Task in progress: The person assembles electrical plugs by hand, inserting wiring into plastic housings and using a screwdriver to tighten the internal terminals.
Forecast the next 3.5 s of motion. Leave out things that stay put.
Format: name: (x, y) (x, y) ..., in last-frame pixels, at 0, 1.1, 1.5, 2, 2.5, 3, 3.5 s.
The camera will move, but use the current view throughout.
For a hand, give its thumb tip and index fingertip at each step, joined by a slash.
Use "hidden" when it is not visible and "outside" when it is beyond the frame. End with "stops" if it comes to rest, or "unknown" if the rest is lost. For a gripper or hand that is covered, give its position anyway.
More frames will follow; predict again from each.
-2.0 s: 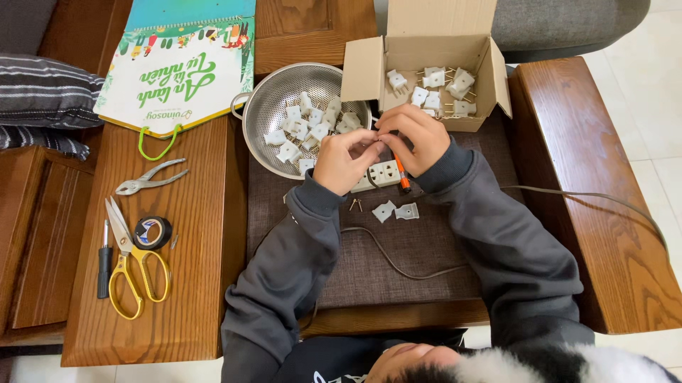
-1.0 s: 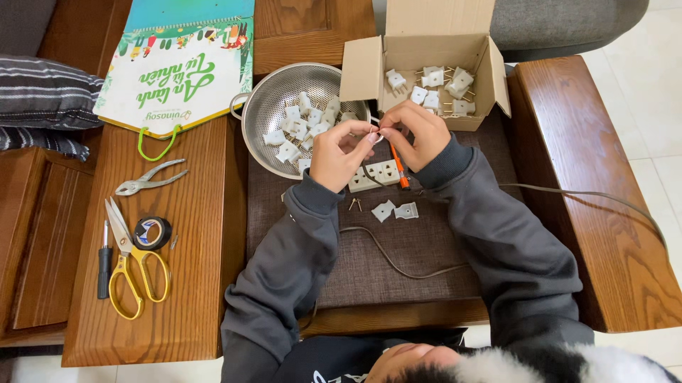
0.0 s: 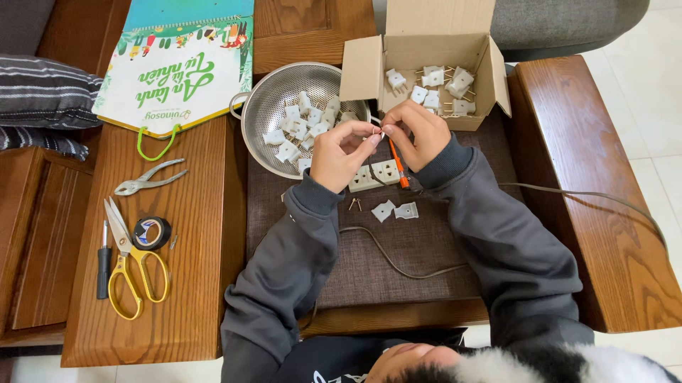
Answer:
dark brown electrical cord: (374, 176) (374, 176) (375, 175) (374, 175) (375, 175) (380, 176) (390, 172)
left hand: (377, 137)/(378, 131) (378, 139)/(380, 133) (377, 138)/(380, 132) (376, 136)/(379, 130) (376, 135)/(379, 129) (374, 134)/(376, 123) (365, 127)/(364, 114)
right hand: (385, 122)/(387, 128) (385, 124)/(388, 129) (384, 123)/(385, 126) (383, 124)/(383, 124) (385, 123)/(385, 127) (390, 118)/(386, 117) (391, 218)/(394, 207)

